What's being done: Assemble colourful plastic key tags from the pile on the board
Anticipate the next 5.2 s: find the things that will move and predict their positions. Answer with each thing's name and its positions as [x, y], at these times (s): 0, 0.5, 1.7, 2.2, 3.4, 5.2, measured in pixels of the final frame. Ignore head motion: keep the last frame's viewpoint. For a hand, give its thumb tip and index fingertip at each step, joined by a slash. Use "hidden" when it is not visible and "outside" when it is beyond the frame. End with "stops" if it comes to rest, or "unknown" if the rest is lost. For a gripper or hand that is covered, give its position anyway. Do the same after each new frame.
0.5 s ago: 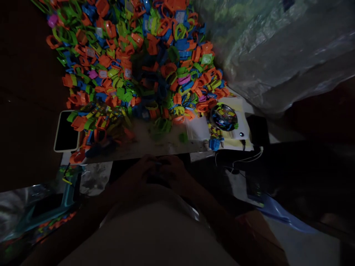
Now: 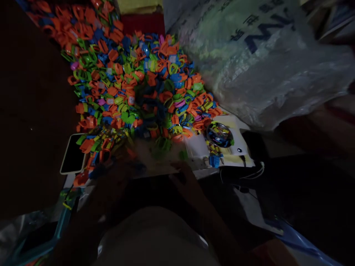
blue plastic key tag: [138, 168] [95, 144] hidden hidden hidden hidden
green plastic key tag: [158, 149] [158, 149] [151, 158] [158, 172] [157, 177] [86, 141]
left hand: [130, 173]/[134, 173] [108, 142]/[107, 139] [153, 162]/[152, 155] [166, 179]/[160, 165] [159, 180]/[157, 169] [95, 143]/[87, 134]
right hand: [170, 175]/[169, 167] [173, 161]/[172, 161] [172, 166]/[167, 163] [174, 179]/[172, 175] [173, 183]/[170, 176] [153, 182]/[150, 180]

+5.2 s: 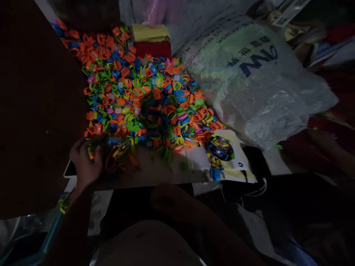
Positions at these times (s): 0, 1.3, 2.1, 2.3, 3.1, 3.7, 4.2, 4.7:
green plastic key tag: [94, 146] [76, 151] stops
blue plastic key tag: hidden [144, 164] [149, 171] [149, 171] [148, 180] [94, 141] hidden hidden
left hand: [101, 148]/[94, 139] [149, 169]/[145, 156] [153, 177]/[153, 165] [154, 178]/[154, 165] [154, 183]/[152, 170] [102, 137]/[98, 131] [164, 157]/[162, 149] [161, 159]/[162, 156]
right hand: [152, 191]/[149, 189] [173, 185]/[170, 196] [168, 177]/[166, 171] [168, 178]/[165, 174] [159, 189]/[161, 191] [166, 177]/[161, 172] [167, 172]/[164, 170] [172, 173]/[170, 166]

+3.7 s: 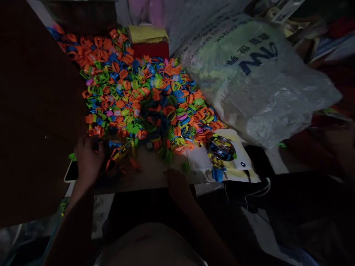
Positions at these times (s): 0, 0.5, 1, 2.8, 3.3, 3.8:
green plastic key tag: [166, 154] [166, 154] [168, 158] hidden hidden [155, 171]
left hand: [103, 140]/[99, 135] [165, 158]/[163, 150] [162, 160]/[164, 157] unknown
right hand: [169, 178]/[163, 173] [169, 174]/[167, 172] [174, 174]/[172, 168] unknown

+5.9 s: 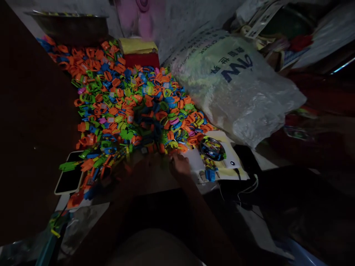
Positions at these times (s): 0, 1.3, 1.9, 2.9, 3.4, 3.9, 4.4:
yellow plastic key tag: hidden [156, 185] [154, 189] [145, 189] [97, 152] hidden hidden
green plastic key tag: hidden [164, 164] [164, 164] [164, 164] [164, 164] [164, 164] [160, 181]
left hand: [157, 161]/[155, 157] [155, 192]/[156, 171] [156, 194]/[153, 176] [147, 194]/[146, 187] [115, 158]/[108, 146] unknown
right hand: [171, 161]/[170, 157] [156, 196]/[158, 177] [164, 189]/[160, 183] [147, 194]/[151, 187] [151, 163]/[151, 160] [166, 193]/[164, 194] [170, 181]/[167, 179]

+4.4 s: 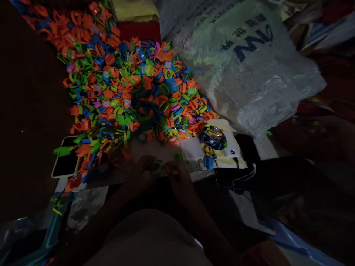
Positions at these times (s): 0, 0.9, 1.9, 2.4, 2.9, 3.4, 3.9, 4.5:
green plastic key tag: [157, 168] [152, 170] [144, 172] [89, 138] hidden hidden hidden hidden
green plastic key tag: [178, 157] [178, 157] [178, 157] [179, 157] [180, 157] [168, 159] [155, 163] [151, 167]
left hand: [159, 173]/[156, 160] [156, 174]/[157, 157] [142, 174]/[145, 163] [97, 138]/[83, 128] unknown
right hand: [168, 168]/[165, 166] [167, 176]/[165, 176] [153, 176]/[154, 170] [161, 147]/[162, 139] [185, 156]/[183, 155] [171, 161]/[168, 161] [169, 169]/[167, 165] [166, 173]/[165, 171]

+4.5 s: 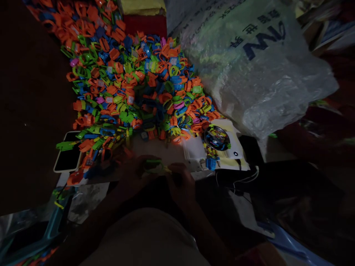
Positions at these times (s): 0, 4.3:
left hand: [157, 173]/[155, 159] [147, 161]/[149, 154]

